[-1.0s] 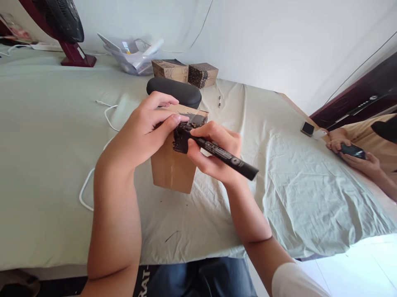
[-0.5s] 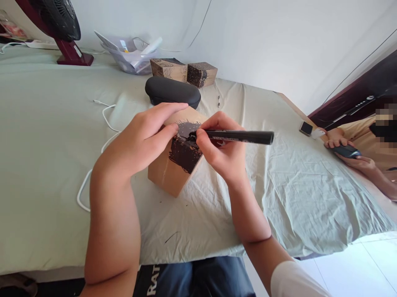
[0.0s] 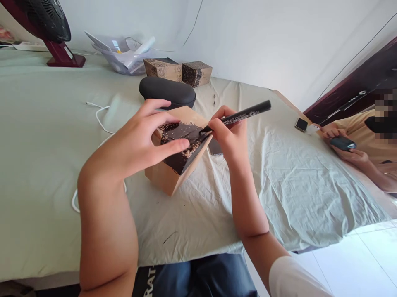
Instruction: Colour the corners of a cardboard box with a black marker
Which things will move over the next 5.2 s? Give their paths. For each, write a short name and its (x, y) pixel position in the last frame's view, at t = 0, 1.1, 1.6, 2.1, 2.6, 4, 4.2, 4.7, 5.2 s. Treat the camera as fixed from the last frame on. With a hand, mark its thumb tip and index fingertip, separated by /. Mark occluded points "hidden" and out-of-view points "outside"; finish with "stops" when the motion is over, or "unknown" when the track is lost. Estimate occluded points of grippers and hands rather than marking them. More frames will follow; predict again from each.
cardboard box with blackened corner: (177, 151) (169, 144) (165, 142) (167, 140) (171, 134) (176, 138) (175, 136) (178, 139) (178, 139)
black marker: (237, 117) (220, 135) (205, 144) (244, 132) (207, 134) (228, 117) (227, 134) (278, 131) (290, 141)
black marker cap: hidden hidden hidden (200, 157) (200, 157) (214, 115) (194, 126) (194, 115) (201, 135)
left hand: (184, 140)/(181, 125) (161, 141)/(158, 114) (153, 132)/(150, 109) (152, 129)/(150, 105) (154, 134)/(158, 110) (156, 139)/(162, 120) (181, 141)/(184, 109) (182, 126)/(213, 103) (200, 130)/(213, 133)
right hand: (209, 120)/(216, 130) (197, 131)/(199, 138) (181, 143)/(184, 148) (228, 115)/(226, 124) (200, 136)/(198, 133) (208, 122)/(209, 125) (190, 128)/(197, 131) (245, 106)/(221, 120) (290, 96)/(235, 133)

